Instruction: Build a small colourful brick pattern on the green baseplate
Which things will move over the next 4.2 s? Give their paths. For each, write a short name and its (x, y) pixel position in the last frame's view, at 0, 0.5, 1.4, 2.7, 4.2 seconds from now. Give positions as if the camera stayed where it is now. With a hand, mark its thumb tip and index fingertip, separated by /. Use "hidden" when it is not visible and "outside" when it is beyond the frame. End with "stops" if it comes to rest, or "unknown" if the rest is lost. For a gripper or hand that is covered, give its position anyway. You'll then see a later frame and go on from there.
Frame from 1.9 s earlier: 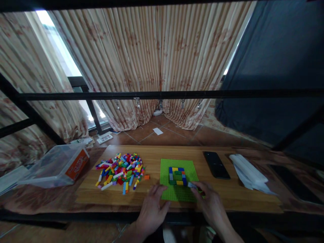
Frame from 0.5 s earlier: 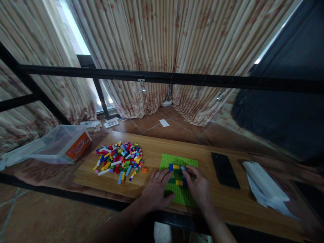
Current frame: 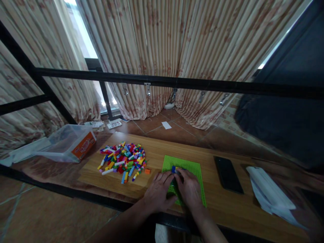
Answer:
left hand: (175, 200)/(177, 177) (176, 200)/(176, 178) (176, 200)/(177, 177) (176, 200)/(177, 177) (177, 192)/(177, 176)
right hand: (177, 175)/(176, 169) (178, 181)/(174, 173) (178, 176)/(174, 169) (179, 176)/(177, 161) (187, 177)/(185, 167)

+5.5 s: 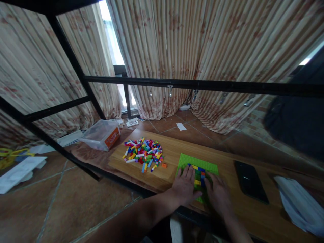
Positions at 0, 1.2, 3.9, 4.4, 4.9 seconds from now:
narrow yellow brick: hidden hidden hidden (171, 174) (161, 179)
small red and white brick piece: hidden hidden hidden (167, 174) (162, 179)
left hand: (204, 193)/(195, 171) (203, 195)/(196, 171) (142, 139)/(144, 135) (170, 173)/(167, 167) (162, 177)/(162, 183)

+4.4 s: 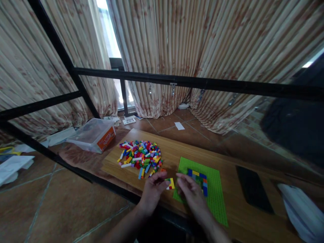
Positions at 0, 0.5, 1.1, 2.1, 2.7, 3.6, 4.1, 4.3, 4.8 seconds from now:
orange brick: (164, 171) (164, 171) (164, 171) hidden (164, 167) (207, 189) (200, 183) stops
narrow yellow brick: (172, 183) (160, 188) (161, 190) (160, 163) stops
small red and white brick piece: (168, 184) (162, 188) (154, 193) hidden (159, 170) (162, 171) stops
left hand: (171, 183)/(168, 175) (162, 186)/(161, 192) (155, 184)/(157, 187) (149, 166)/(153, 163) (155, 172)/(158, 168) (161, 178)/(164, 177) stops
right hand: (180, 180)/(176, 176) (162, 184)/(159, 191) (161, 179)/(156, 184) (162, 161)/(162, 158) (165, 168)/(164, 167) (209, 190)/(209, 190) (202, 183)/(203, 184) stops

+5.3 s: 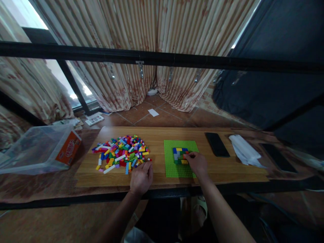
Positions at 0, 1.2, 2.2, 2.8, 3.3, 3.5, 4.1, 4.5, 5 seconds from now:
small red and white brick piece: (149, 159) (149, 160) (149, 161) (150, 163) (151, 165) (151, 166) (151, 166) (149, 158) (149, 156)
right hand: (185, 154)/(187, 157) (195, 152)/(192, 154) (174, 165)/(175, 154) (150, 163)/(148, 160) (154, 162)/(153, 163) (154, 163)/(153, 164) (152, 165)/(152, 167) (150, 159)/(149, 158) (148, 156)/(146, 156)

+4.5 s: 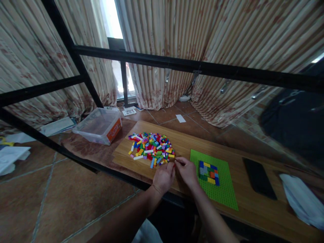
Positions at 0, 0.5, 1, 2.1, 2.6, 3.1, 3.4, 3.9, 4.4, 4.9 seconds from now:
narrow yellow brick: (172, 156) (172, 156) (179, 169) (212, 176) (209, 174) (205, 171) (179, 165) hidden hidden hidden
left hand: (173, 168)/(174, 169) (172, 167)/(175, 164) (177, 171)/(179, 166) (177, 171)/(178, 169) (176, 171)/(178, 170) (178, 175)/(179, 175) (180, 181)/(179, 182) (176, 179)/(177, 178) stops
right hand: (176, 161)/(175, 159) (175, 158)/(172, 157) (181, 171)/(177, 171) (216, 177)/(213, 177) (213, 175)/(212, 176) (209, 175)/(207, 173) (183, 167)/(181, 167) (162, 155)/(159, 151) (162, 155)/(160, 156) (163, 155)/(161, 152)

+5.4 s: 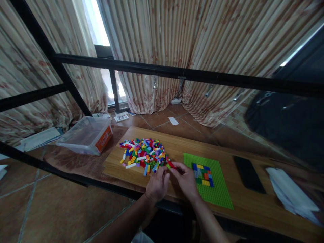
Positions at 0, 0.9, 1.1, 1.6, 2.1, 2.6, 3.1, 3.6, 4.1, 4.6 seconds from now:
long red brick: (171, 165) (204, 175) (202, 176) (202, 176) (202, 176) (202, 176) (201, 176) (204, 176) stops
small lime green brick: (168, 167) (168, 172) (168, 172) (169, 173) (170, 173) (170, 173) (170, 172) (184, 173) hidden hidden
left hand: (168, 175)/(169, 171) (170, 175)/(171, 171) (170, 176)/(171, 172) (171, 176)/(172, 172) (171, 176)/(172, 171) (171, 176)/(171, 171) (171, 176)/(171, 172) (187, 175)/(188, 178) (200, 175)/(200, 175) (201, 176)/(200, 177)
right hand: (171, 169)/(170, 164) (210, 178)/(207, 177) (206, 178)/(203, 177) (206, 178)/(203, 178) (205, 178)/(204, 178) (206, 178)/(205, 179) (205, 178)/(205, 179) (212, 179)/(208, 176) (210, 177)/(206, 178) (211, 177)/(207, 179)

